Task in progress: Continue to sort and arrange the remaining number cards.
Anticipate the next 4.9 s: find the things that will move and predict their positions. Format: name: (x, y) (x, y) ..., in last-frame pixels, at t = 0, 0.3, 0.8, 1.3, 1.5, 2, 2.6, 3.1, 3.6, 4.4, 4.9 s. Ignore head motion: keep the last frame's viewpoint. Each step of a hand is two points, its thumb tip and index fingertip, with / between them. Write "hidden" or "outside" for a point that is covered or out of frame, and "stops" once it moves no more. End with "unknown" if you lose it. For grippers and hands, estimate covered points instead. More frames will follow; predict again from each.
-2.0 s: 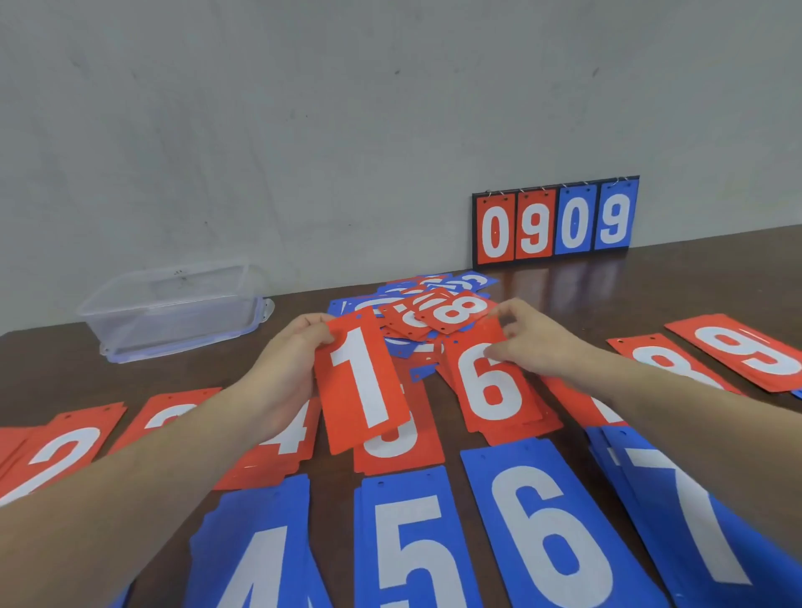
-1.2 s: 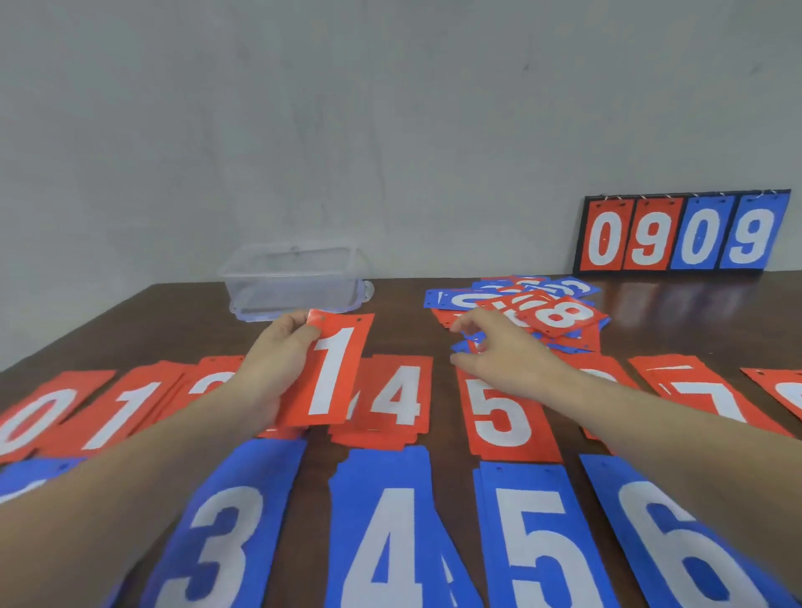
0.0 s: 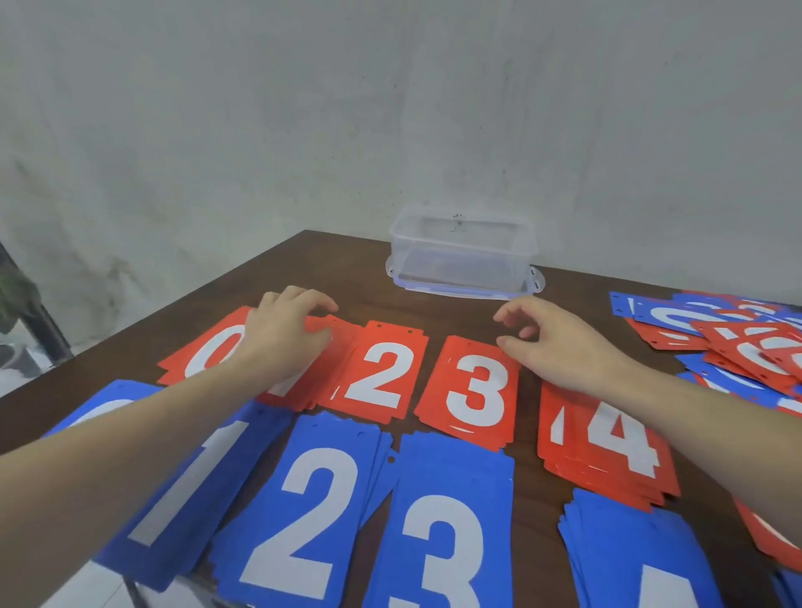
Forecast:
blue number 0 card: (667, 315) (667, 315) (667, 315) (667, 315) (667, 315) (667, 315) (670, 309) (655, 315) (675, 317) (706, 318) (524, 364)
red number 8 card: outside outside outside outside outside (772, 349) (783, 356) (787, 356) outside outside (666, 379)
left hand: (325, 327)/(337, 308) (450, 339)/(463, 326) (692, 371)/(704, 359) (688, 357)/(688, 332) (671, 336)/(681, 325) (683, 339)/(665, 345) (669, 315)/(653, 293) (661, 322)/(626, 315) (649, 321)/(650, 308) (623, 296)/(625, 248) (467, 316)/(458, 300)
right hand: (499, 339)/(494, 321) (617, 352)/(612, 335) outside (761, 400)/(751, 345) (726, 369)/(714, 339) (768, 345)/(779, 321) (788, 358)/(790, 329) (784, 364)/(795, 322) outside outside (681, 382)/(658, 348)

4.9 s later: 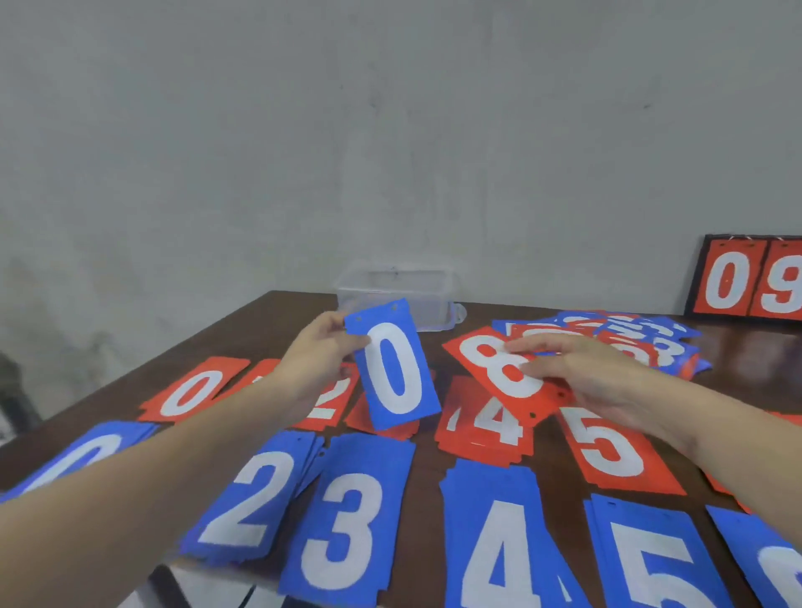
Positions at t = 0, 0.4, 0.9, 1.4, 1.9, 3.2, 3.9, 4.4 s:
blue number 0 card: (392, 365) (220, 392) (66, 461) (67, 476) (56, 475) stops
red number 8 card: (504, 369) (398, 362) (275, 397) (276, 406) (464, 399) outside outside outside
left hand: (366, 340)/(362, 329) (219, 362)/(226, 347) (83, 419)/(87, 396) (108, 429)/(114, 409) (321, 392)/(329, 388) outside (715, 388)/(736, 391) (542, 345)/(546, 323)
right hand: (518, 371)/(500, 349) (421, 360)/(414, 353) (323, 376)/(324, 380) (313, 383)/(316, 379) (468, 359)/(460, 360) outside outside (692, 375)/(681, 362)

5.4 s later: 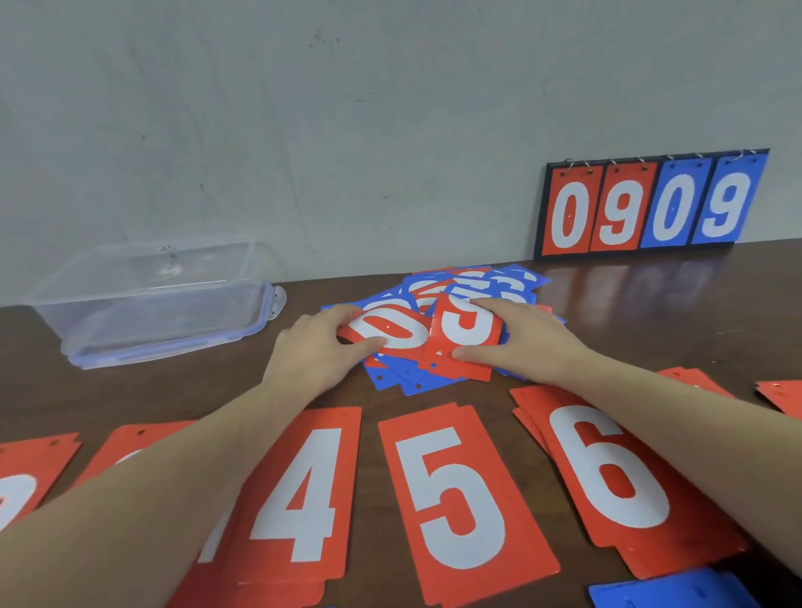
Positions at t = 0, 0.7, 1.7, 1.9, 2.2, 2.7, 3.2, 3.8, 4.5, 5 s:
red number 0 card: (388, 328) (376, 302) (342, 412) (272, 463) outside outside outside outside outside outside
red number 6 card: (465, 328) (504, 288) (528, 450) (456, 470) (212, 555) outside outside outside (320, 502) (632, 570)
left hand: (381, 335)/(358, 309) (356, 318)/(347, 282) (308, 394)/(294, 289) (234, 435)/(206, 329) outside outside outside outside (38, 528)/(54, 516) (323, 530)/(338, 541)
right hand: (452, 349)/(469, 303) (489, 318)/(506, 265) (529, 359)/(522, 357) (458, 389)/(450, 363) (227, 468)/(221, 433) outside outside outside (327, 410)/(326, 388) (599, 448)/(592, 380)

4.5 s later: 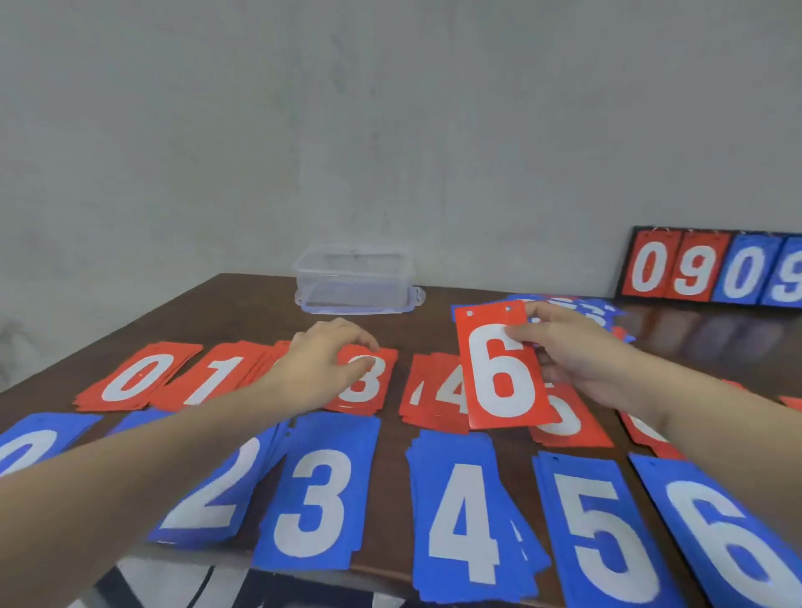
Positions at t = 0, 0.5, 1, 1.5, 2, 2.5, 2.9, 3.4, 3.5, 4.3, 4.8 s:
red number 6 card: (501, 366) (657, 409) outside (762, 422) (662, 417) stops
red number 5 card: (564, 332) (564, 332) (564, 332) (564, 332) (564, 332) (559, 331) (545, 311) (519, 310) (517, 308) (530, 311) (500, 343)
blue number 2 card: hidden hidden hidden hidden hidden hidden (576, 334) (564, 329) (563, 325) (630, 321) (603, 344)
left hand: (373, 355)/(380, 352) (498, 382)/(512, 380) (585, 399)/(596, 396) (622, 397)/(637, 395) (556, 345)/(567, 340) (553, 347)/(534, 321) (524, 325)/(517, 321) (488, 293)/(494, 295) (487, 292)/(493, 293) (497, 278)/(500, 283) (470, 325)/(468, 320)
right hand: (504, 331)/(500, 324) (645, 363)/(645, 336) outside/(787, 344) (756, 381)/(749, 357) (652, 378)/(647, 355) (620, 329)/(606, 324) (603, 323)/(579, 303) (548, 335)/(563, 314) (549, 335)/(563, 313) (628, 342)/(648, 293) (624, 357)/(619, 352)

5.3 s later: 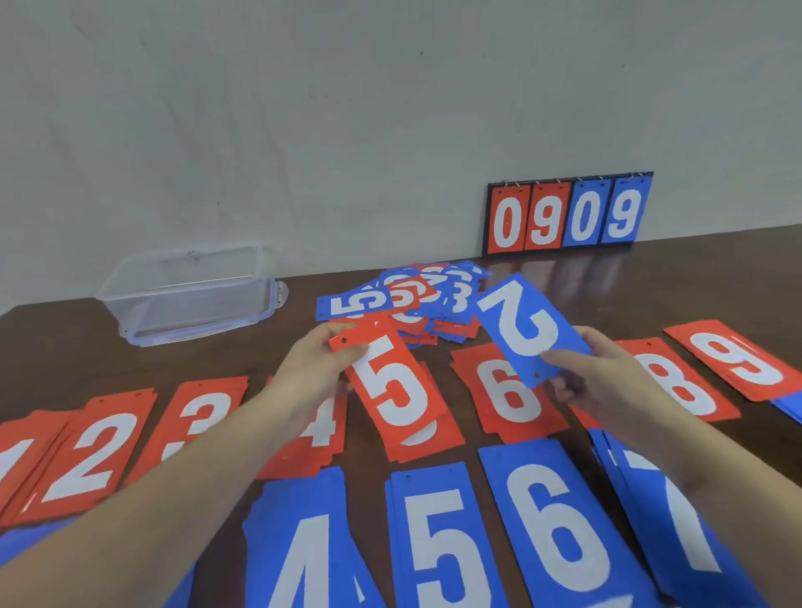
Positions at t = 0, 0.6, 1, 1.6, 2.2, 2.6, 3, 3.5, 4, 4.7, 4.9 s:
red number 5 card: (390, 379) (408, 410) (402, 407) stops
blue number 2 card: (529, 326) (528, 349) (410, 371) (32, 524) outside stops
blue number 5 card: (356, 303) (356, 303) (356, 303) (356, 303) (356, 303) (356, 303) (356, 303) (355, 303) (349, 329) (337, 326) (338, 326)
left hand: (367, 342)/(362, 333) (395, 375)/(390, 343) (280, 395)/(290, 382) outside outside (109, 449)/(121, 425) (296, 372)/(304, 350) (335, 322)/(327, 300) (320, 321)/(310, 333) (333, 324)/(316, 304) (335, 324)/(310, 291)
right hand: (539, 354)/(539, 343) (561, 345)/(549, 345) (432, 351)/(425, 331) (99, 458)/(87, 441) (39, 535)/(42, 488) (237, 424)/(231, 405) (394, 368)/(390, 358) (430, 312)/(419, 310) (396, 315)/(394, 308) (388, 312)/(405, 287) (390, 312)/(404, 284)

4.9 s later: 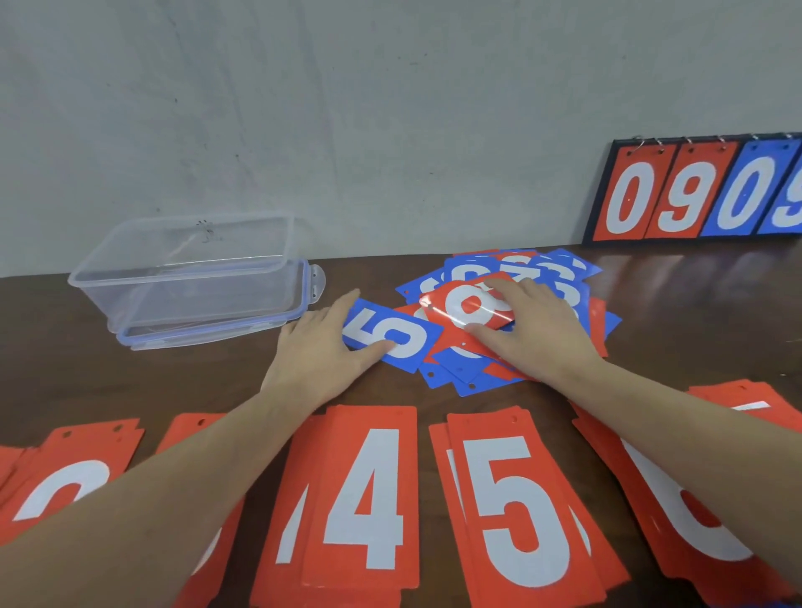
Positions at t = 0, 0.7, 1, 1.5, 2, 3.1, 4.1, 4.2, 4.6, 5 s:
blue number 5 card: (390, 332) (397, 332) (398, 326) (401, 326) (382, 386) outside outside stops
red number 8 card: (474, 307) (498, 305) (512, 330) (527, 381) (617, 449) outside outside outside outside outside
left hand: (390, 336)/(355, 284) (415, 352)/(371, 309) (408, 350)/(386, 326) (422, 371)/(416, 304) (403, 444)/(394, 349) outside/(574, 604) outside outside (799, 475)/outside (776, 464)/outside
right hand: (468, 322)/(486, 281) (483, 316)/(502, 294) (489, 316)/(505, 306) (528, 348)/(513, 334) (596, 413)/(598, 375) outside outside outside outside outside

